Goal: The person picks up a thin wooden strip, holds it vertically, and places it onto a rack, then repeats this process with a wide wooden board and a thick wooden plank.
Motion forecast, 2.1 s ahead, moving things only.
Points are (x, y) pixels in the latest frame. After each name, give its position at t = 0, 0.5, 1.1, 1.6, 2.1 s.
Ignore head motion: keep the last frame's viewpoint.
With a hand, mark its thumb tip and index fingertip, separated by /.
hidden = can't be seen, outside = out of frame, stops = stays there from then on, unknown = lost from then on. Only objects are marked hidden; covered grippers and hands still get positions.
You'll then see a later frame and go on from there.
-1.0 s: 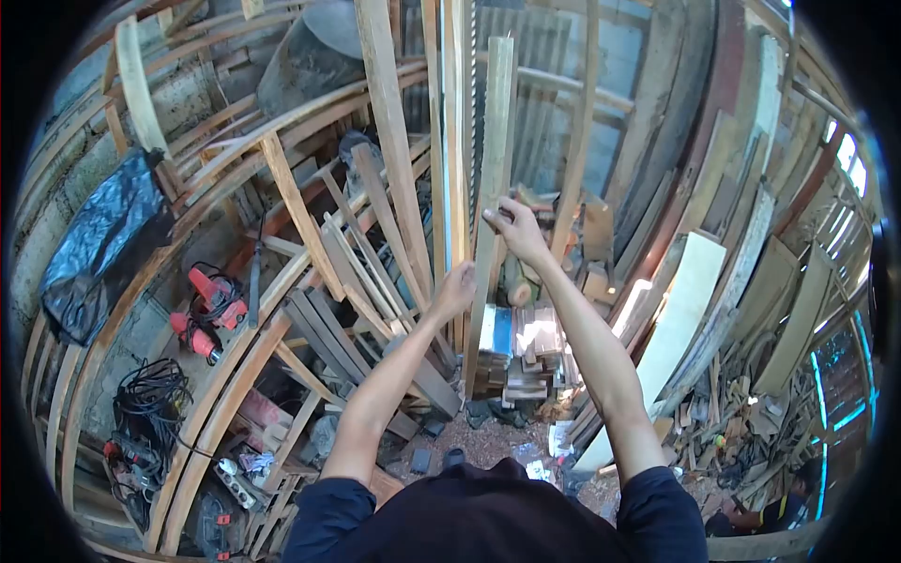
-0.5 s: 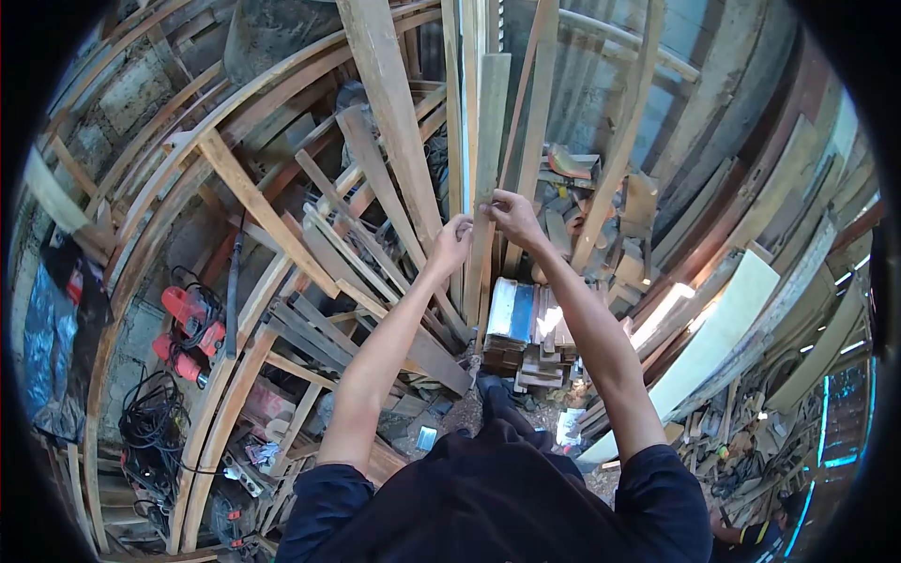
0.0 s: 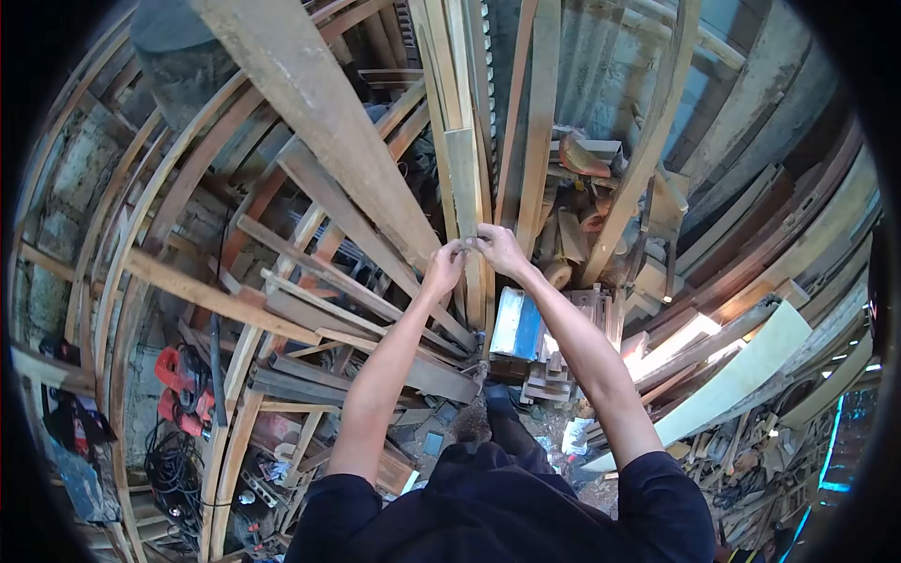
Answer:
thin wooden strip: (469, 239) (473, 207) (464, 173) (467, 198) hidden
left hand: (466, 251)/(465, 248) (463, 212)/(465, 212) (458, 189)/(458, 172) (448, 248)/(452, 241) (441, 552)/(446, 552)
right hand: (469, 239)/(469, 234) (474, 202)/(479, 200) (473, 179)/(472, 162) (480, 224)/(480, 213) (499, 431)/(501, 433)

